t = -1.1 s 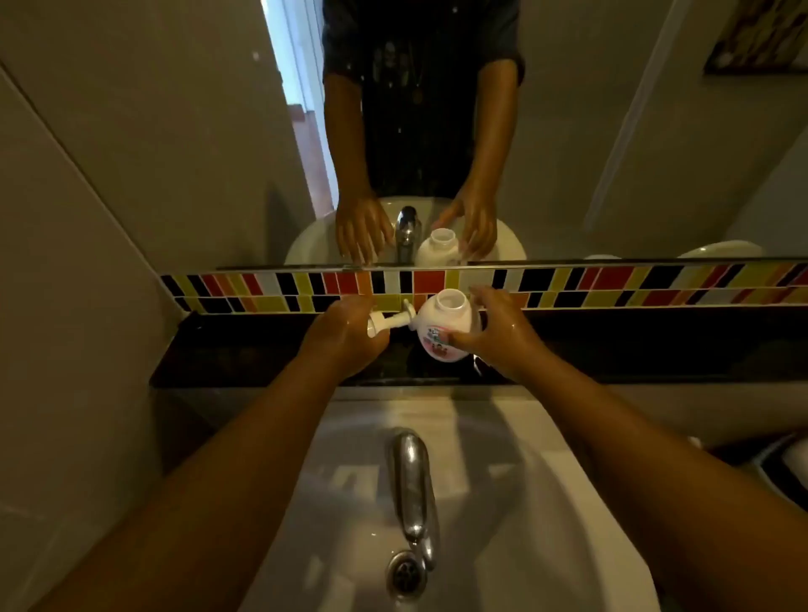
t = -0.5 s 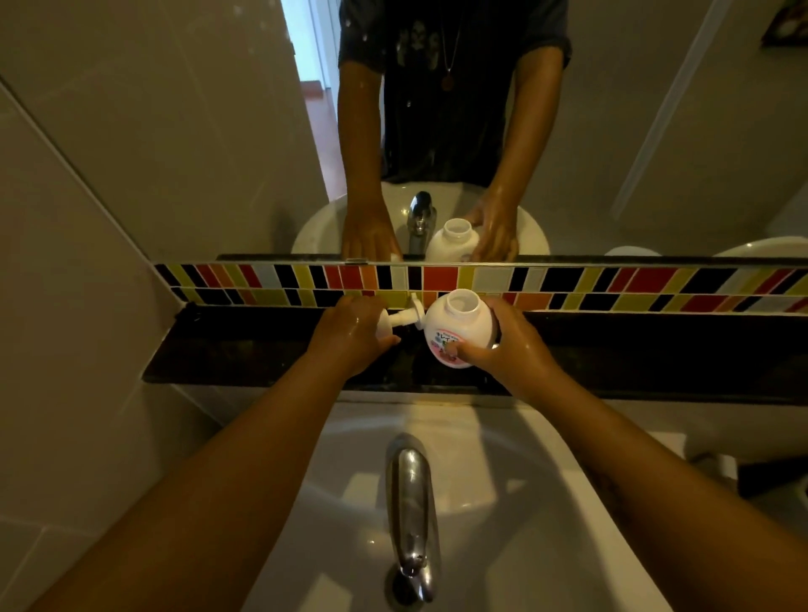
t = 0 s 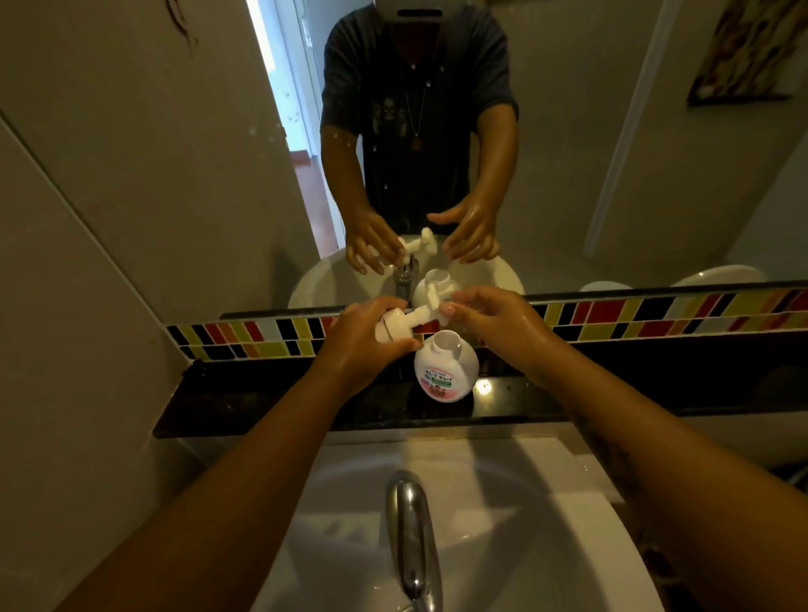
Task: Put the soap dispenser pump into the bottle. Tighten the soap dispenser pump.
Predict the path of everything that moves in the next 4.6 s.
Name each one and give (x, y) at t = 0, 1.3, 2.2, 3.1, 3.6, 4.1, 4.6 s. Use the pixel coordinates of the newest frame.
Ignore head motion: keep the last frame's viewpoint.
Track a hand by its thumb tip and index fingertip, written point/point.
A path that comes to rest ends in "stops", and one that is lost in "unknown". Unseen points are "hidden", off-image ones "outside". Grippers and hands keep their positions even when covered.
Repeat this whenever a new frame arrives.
white soap dispenser pump: (407, 319) (461, 295) (451, 324) (454, 324) (456, 324) (448, 324) (446, 326)
left hand: (422, 343)/(407, 306) (452, 386)/(440, 338) (455, 380)/(442, 337) (456, 381)/(442, 343) (454, 383)/(442, 348) (449, 382)/(438, 347) (443, 386)/(434, 350)
right hand: (445, 305)/(448, 295) (465, 281)/(454, 261) (442, 353)/(445, 316) (452, 354)/(469, 325) (445, 351)/(457, 314) (441, 351)/(455, 308) (433, 355)/(441, 318)

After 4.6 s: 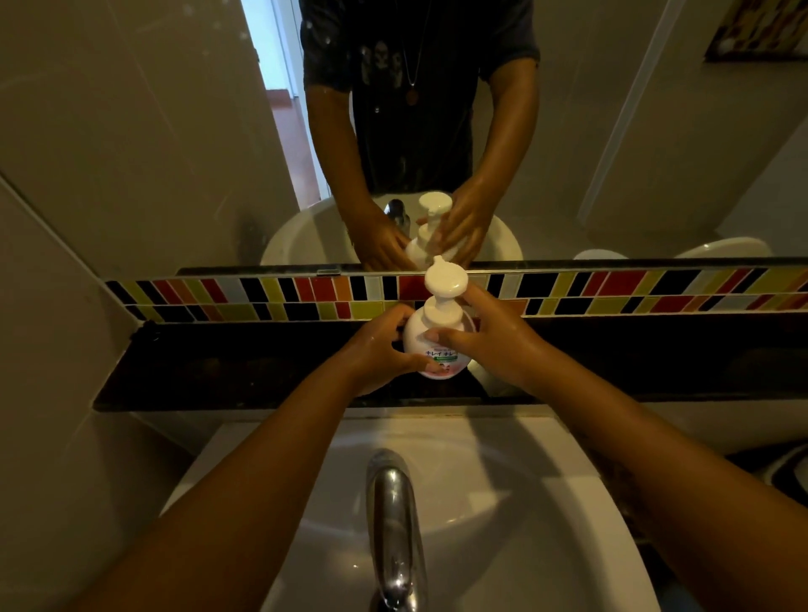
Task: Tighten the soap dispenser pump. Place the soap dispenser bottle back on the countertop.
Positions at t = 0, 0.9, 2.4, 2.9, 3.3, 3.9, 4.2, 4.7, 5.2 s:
white soap bottle with pink label: (439, 344) (440, 346) (438, 345) (436, 345) (433, 344) (407, 338) (394, 330) (387, 317) (385, 317)
white soap dispenser pump: (444, 294) (447, 297) (442, 298) (437, 295) (437, 297) (409, 290) (394, 282) (386, 268) (386, 267)
left hand: (437, 362)/(427, 320) (437, 365)/(426, 327) (437, 365)/(415, 288) (453, 329)/(433, 282) (433, 314)/(440, 253) (397, 310)/(407, 257) (367, 336)/(362, 300) (365, 325)/(361, 295) (334, 376)/(307, 340)
right hand: (427, 328)/(438, 284) (425, 326)/(456, 277) (428, 346)/(442, 296) (425, 351)/(440, 306) (426, 353)/(439, 305) (399, 348)/(410, 299) (392, 343)/(402, 285) (386, 330)/(406, 290) (426, 368)/(451, 333)

